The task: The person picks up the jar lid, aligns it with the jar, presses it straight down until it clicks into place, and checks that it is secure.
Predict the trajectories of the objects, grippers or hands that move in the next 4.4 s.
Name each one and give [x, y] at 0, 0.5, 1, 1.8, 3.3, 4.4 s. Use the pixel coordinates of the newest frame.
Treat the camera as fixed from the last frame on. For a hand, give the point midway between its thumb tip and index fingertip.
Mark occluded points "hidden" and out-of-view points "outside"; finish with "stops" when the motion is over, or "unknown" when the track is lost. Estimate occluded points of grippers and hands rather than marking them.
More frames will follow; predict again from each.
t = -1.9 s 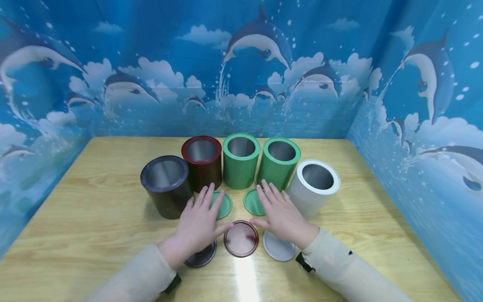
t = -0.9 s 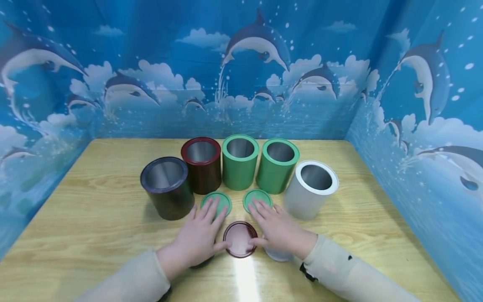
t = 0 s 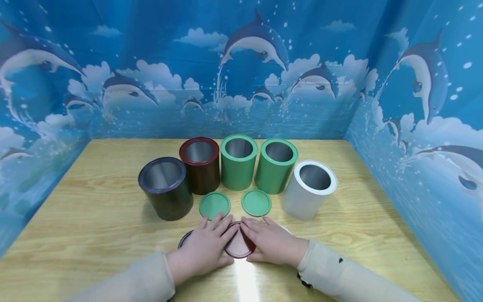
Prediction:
dark red round lid: [239, 239] [239, 239] [239, 236] [237, 222] [230, 201] [218, 180]
left hand: [236, 243] [236, 243] [236, 241] [234, 228] [225, 209] [212, 189]
right hand: [242, 242] [242, 242] [242, 239] [241, 225] [235, 206] [223, 185]

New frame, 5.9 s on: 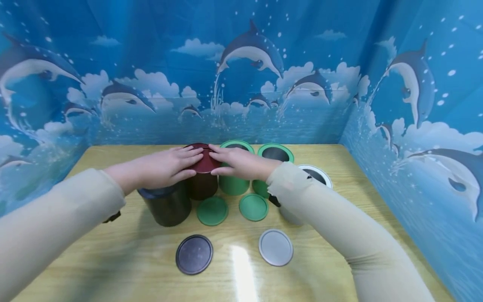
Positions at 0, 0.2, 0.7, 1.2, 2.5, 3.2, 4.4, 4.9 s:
right hand: [208, 163] [207, 161] [205, 159] [203, 161] [198, 159] stops

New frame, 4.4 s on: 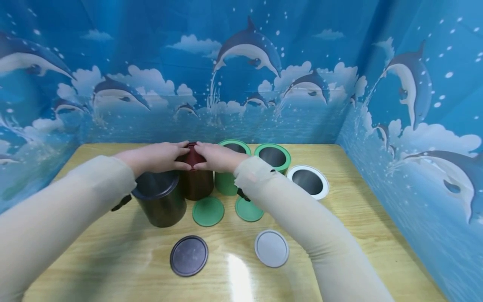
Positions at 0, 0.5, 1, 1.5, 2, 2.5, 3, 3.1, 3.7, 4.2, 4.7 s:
left hand: [191, 159] [191, 160] [194, 159] [195, 160] [195, 161] [188, 165] [193, 172] [192, 173] [193, 173] [193, 177] [194, 177]
right hand: [190, 159] [190, 160] [191, 157] [191, 158] [191, 162] [192, 159] [198, 164] [198, 164] [198, 164] [196, 173] [195, 174]

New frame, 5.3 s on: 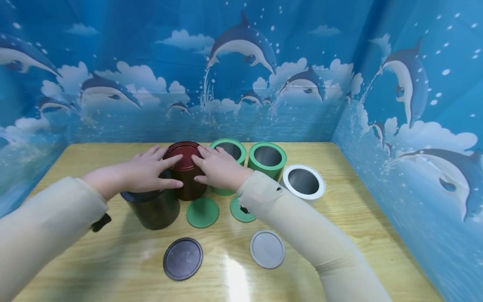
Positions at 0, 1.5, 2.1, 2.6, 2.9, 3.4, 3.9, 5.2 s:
left hand: [184, 170] [191, 164] [189, 161] [187, 173] [186, 179] [184, 169] unknown

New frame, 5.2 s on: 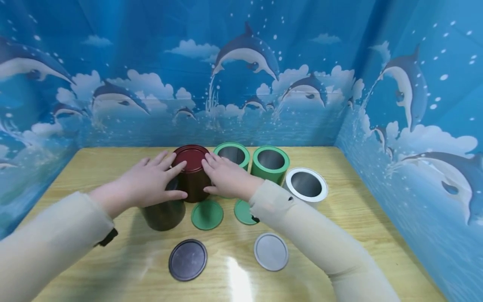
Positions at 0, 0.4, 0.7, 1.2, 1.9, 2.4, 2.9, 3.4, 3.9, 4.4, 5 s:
left hand: [187, 180] [188, 188] [189, 191] [187, 205] [189, 231] [184, 250] [182, 260] [184, 265] [184, 266] [185, 266] [185, 262]

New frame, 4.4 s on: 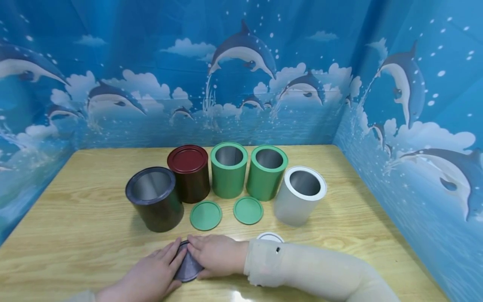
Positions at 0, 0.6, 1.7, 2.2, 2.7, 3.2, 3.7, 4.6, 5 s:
black round lid: [186, 261] [188, 256] [188, 241] [185, 234] [181, 226] [177, 218] [171, 211] [160, 202] [157, 198]
left hand: [183, 268] [184, 264] [182, 250] [180, 244] [176, 235] [173, 227] [167, 219] [158, 209] [154, 206]
right hand: [191, 262] [190, 257] [192, 243] [190, 236] [187, 228] [184, 221] [178, 214] [167, 204] [163, 200]

